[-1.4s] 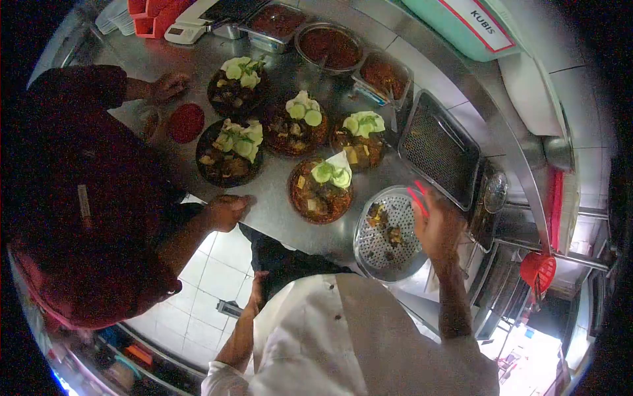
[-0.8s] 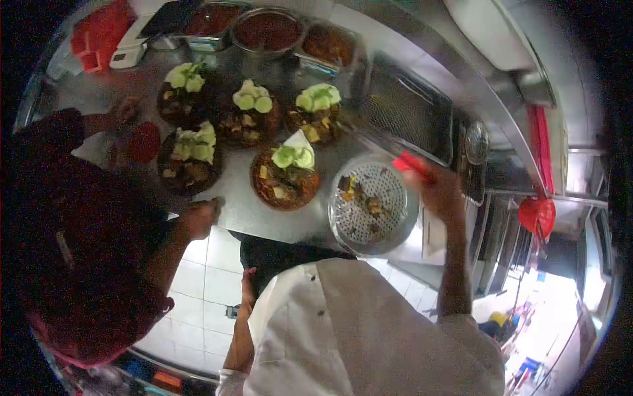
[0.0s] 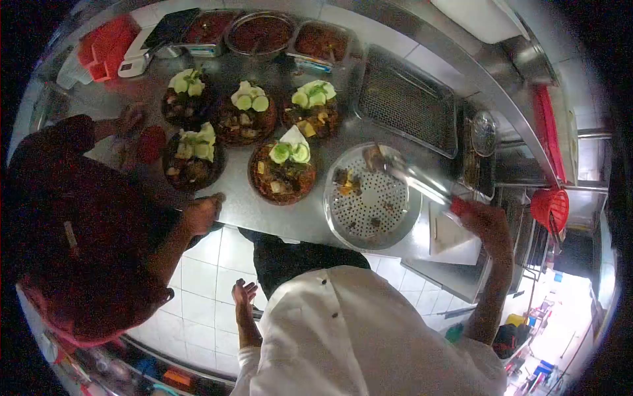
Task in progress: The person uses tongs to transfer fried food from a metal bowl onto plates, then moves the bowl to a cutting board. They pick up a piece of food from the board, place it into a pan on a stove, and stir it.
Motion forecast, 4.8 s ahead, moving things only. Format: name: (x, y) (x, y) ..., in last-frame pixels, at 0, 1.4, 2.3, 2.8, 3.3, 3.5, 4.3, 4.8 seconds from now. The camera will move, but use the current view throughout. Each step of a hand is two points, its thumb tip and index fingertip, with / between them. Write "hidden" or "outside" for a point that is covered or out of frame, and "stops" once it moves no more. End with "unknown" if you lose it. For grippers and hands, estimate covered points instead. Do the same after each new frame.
metal tongs with red handles: (420, 185) (360, 137) (364, 141) (366, 141) (403, 205) (406, 210) (374, 208) (347, 203)
brown fried food chunk: (373, 157) (320, 119) (322, 119) (322, 119) (322, 119) (322, 119) hidden hidden
clump of brown and yellow fried pieces: (346, 182) (346, 182) (346, 182) (346, 182) (346, 182) (346, 182) (321, 187) (278, 186)
left hand: (240, 279)/(245, 280) (240, 286)/(245, 285) (237, 284)/(241, 283) (241, 286)/(246, 287) (248, 278)/(251, 278) (254, 277)/(256, 276) (230, 277)/(234, 275) (218, 276)/(224, 277)
right hand: (461, 215)/(459, 202) (392, 160)/(392, 150) (385, 161)/(390, 147) (391, 161)/(396, 147) (437, 232)/(442, 211) (437, 232)/(439, 215) (417, 239)/(416, 222) (383, 237)/(390, 217)

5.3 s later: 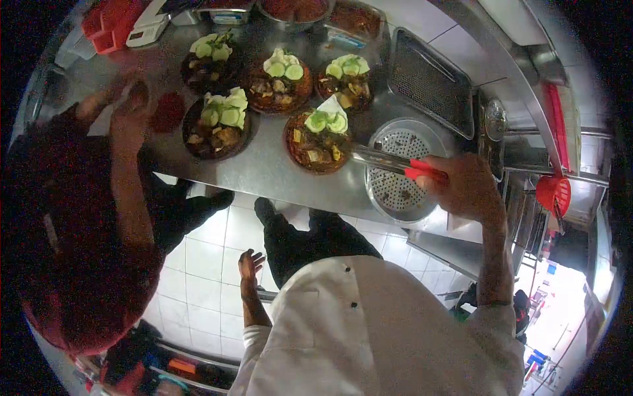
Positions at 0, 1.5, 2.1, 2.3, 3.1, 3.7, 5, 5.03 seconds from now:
metal tongs with red handles: (394, 163) (471, 182) (429, 178) (431, 179) (316, 90) (442, 159) (389, 102) (381, 100)
left hand: (247, 251)/(252, 250) (242, 258)/(247, 260) (258, 253)/(261, 253) (267, 256)/(269, 257) (242, 261)/(247, 260) (247, 257)/(251, 258) (261, 266)/(264, 265) (260, 268)/(264, 267)
right hand: (426, 183)/(430, 166) (494, 209)/(497, 206) (457, 203)/(458, 191) (463, 204)/(462, 196) (349, 106)/(353, 101) (474, 182)/(468, 168) (412, 124)/(413, 110) (406, 122)/(408, 107)

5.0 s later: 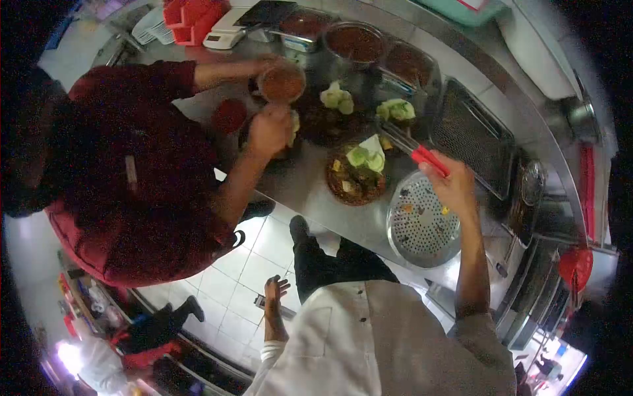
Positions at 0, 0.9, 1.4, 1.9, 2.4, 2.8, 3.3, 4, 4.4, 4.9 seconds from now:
metal tongs with red handles: (408, 146) (472, 234) (468, 234) (466, 241) (471, 246) (463, 250) (471, 242) (409, 88) (312, 75) (327, 76)
left hand: (276, 275)/(279, 276) (290, 256)/(292, 257) (301, 271)/(302, 273) (301, 269)/(303, 269) (305, 268)/(306, 271) (302, 266)/(305, 267) (303, 266)/(305, 267) (284, 281)/(288, 282) (282, 294)/(288, 291) (283, 282)/(287, 281)
right hand: (426, 169)/(433, 156) (493, 266)/(497, 249) (486, 259)/(491, 243) (484, 268)/(488, 253) (489, 271)/(490, 259) (480, 275)/(483, 263) (487, 272)/(486, 265) (452, 118)/(444, 125) (336, 83)/(343, 85) (361, 92)/(361, 88)

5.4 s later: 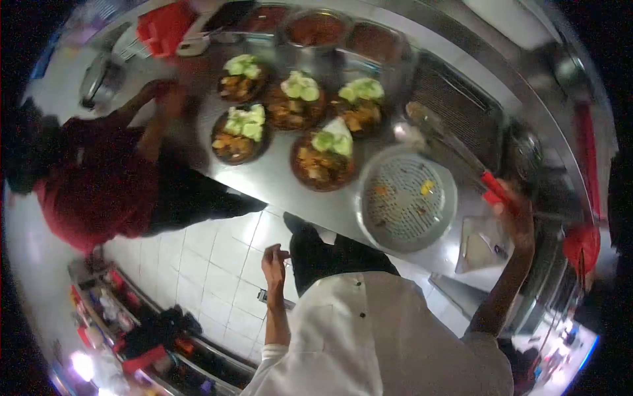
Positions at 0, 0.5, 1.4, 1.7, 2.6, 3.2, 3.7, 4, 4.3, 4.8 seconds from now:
metal tongs with red handles: (457, 153) (440, 235) (415, 262) (403, 251) (399, 262) (366, 215) (398, 200) (414, 239) (397, 255) (420, 266)
left hand: (276, 248)/(281, 247) (357, 227)/(362, 226) (333, 240)/(342, 237) (336, 239)/(346, 237) (339, 239)/(348, 233) (323, 231)/(333, 228) (313, 228)/(321, 224) (335, 228)/(343, 225) (345, 229)/(349, 228) (368, 240)/(362, 235)
right hand: (493, 203)/(493, 177) (462, 268)/(470, 249) (437, 291)/(438, 286) (425, 293)/(428, 284) (419, 292)/(422, 288) (401, 260)/(396, 258) (420, 250)/(421, 238) (429, 280)/(433, 269) (418, 294)/(425, 281) (422, 303)/(440, 288)

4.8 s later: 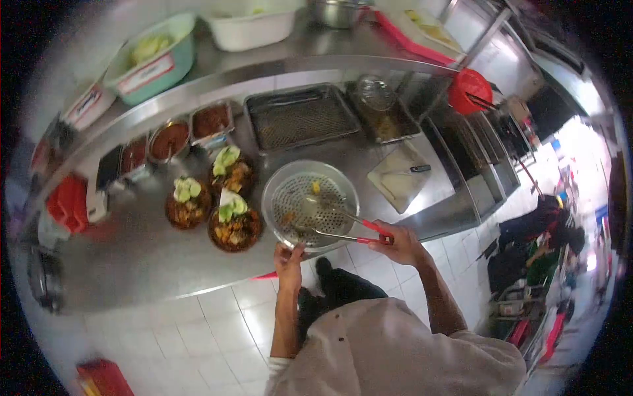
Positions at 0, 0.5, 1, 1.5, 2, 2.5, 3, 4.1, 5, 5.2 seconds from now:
metal tongs with red handles: (346, 227) (414, 189) (515, 182) (520, 171) (497, 158) (517, 166) (515, 171) (495, 181) (452, 190) (442, 167)
round perforated metal bowl: (310, 205) (380, 173) (440, 173) (423, 178) (462, 192) (450, 206) (413, 220) (360, 216) stops
flat golden fried food piece: hidden hidden hidden (508, 155) (495, 151) (513, 151) (509, 161) (482, 167) (401, 203) (401, 203)
left hand: (301, 247)/(294, 247) (365, 207)/(359, 200) (432, 196)/(426, 185) (435, 209)/(429, 205) (483, 223)/(475, 221) (474, 233)/(462, 230) (436, 246)/(432, 247) (392, 253)/(394, 253) (423, 255)/(422, 256) (430, 247)/(429, 248)
right hand: (375, 245)/(377, 226) (433, 222)/(439, 193) (525, 212)/(527, 204) (524, 184)/(526, 181) (498, 164)/(498, 164) (521, 174)/(520, 173) (519, 180)/(518, 178) (506, 196)/(503, 196) (465, 200)/(463, 197) (450, 178)/(448, 171)

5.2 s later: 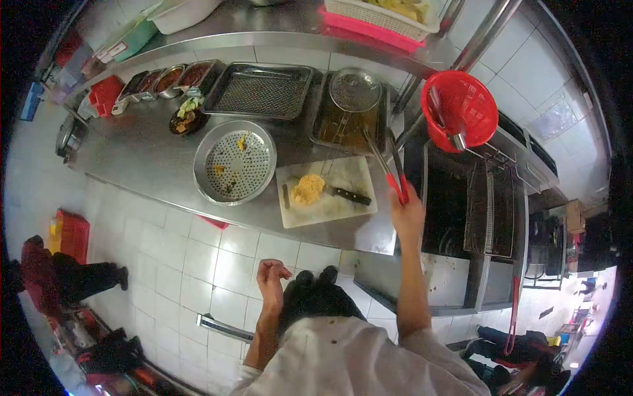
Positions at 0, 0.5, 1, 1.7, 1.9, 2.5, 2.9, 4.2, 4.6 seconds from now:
metal tongs with red handles: (389, 166) (371, 141) (355, 129) (360, 134) (361, 145) (356, 135) (352, 139) (389, 94) (360, 99)
round perforated metal bowl: (234, 162) (234, 162) (234, 162) (231, 163) (226, 156) (247, 104) (249, 106) (313, 99) (347, 88)
left hand: (276, 264)/(278, 266) (279, 248)/(280, 250) (208, 205)/(210, 208) (197, 183)/(200, 186) (192, 180)/(194, 182) (204, 127)/(202, 126) (206, 131)/(205, 131) (286, 108)/(283, 112) (317, 105)/(319, 112)
right hand: (394, 191)/(405, 183) (368, 165)/(379, 155) (348, 151)/(387, 136) (362, 156)/(378, 150) (365, 170)/(380, 165) (358, 156)/(375, 154) (343, 164)/(354, 166) (381, 120)/(377, 131) (359, 127)/(352, 144)

